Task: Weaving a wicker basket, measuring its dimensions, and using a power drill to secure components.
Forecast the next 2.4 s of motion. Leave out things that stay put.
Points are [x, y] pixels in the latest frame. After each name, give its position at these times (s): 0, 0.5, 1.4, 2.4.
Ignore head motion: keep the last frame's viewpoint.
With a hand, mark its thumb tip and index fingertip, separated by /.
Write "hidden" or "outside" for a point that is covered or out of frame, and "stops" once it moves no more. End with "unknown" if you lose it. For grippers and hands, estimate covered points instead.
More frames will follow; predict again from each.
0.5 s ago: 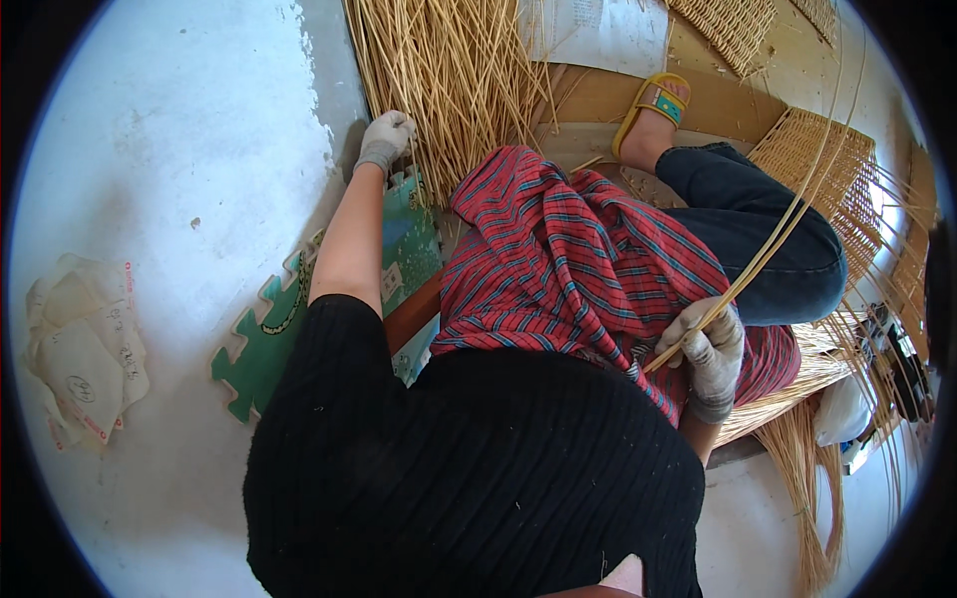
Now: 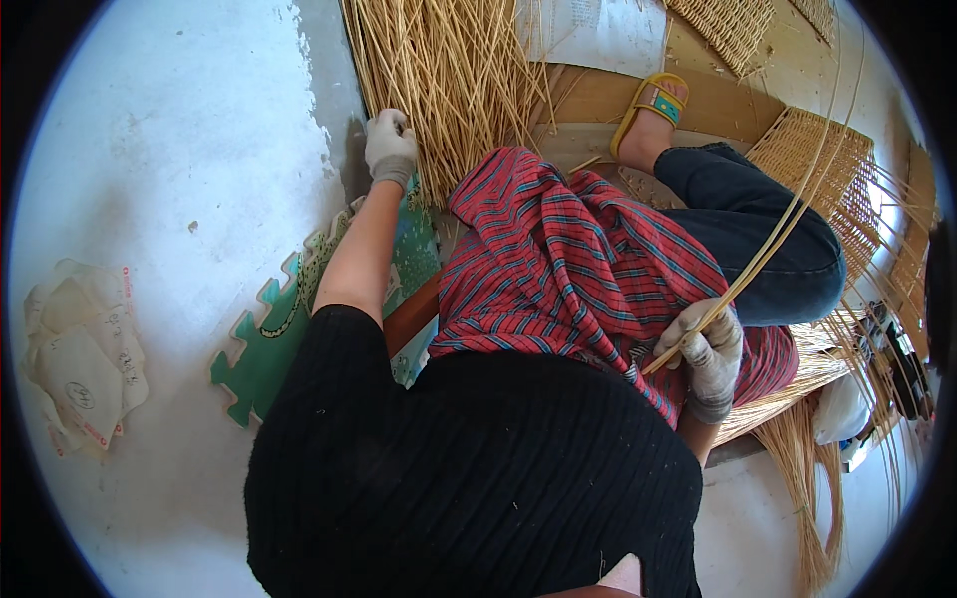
pair of long wicker strands: [769, 250] [768, 253] [765, 252] [744, 249]
left hand: [412, 128]/[405, 121] [454, 130]/[456, 143] [427, 130]/[421, 128] [478, 115]/[468, 120]
right hand: [689, 339]/[683, 319] [689, 341]/[683, 318] [690, 344]/[684, 319] [709, 326]/[691, 301]

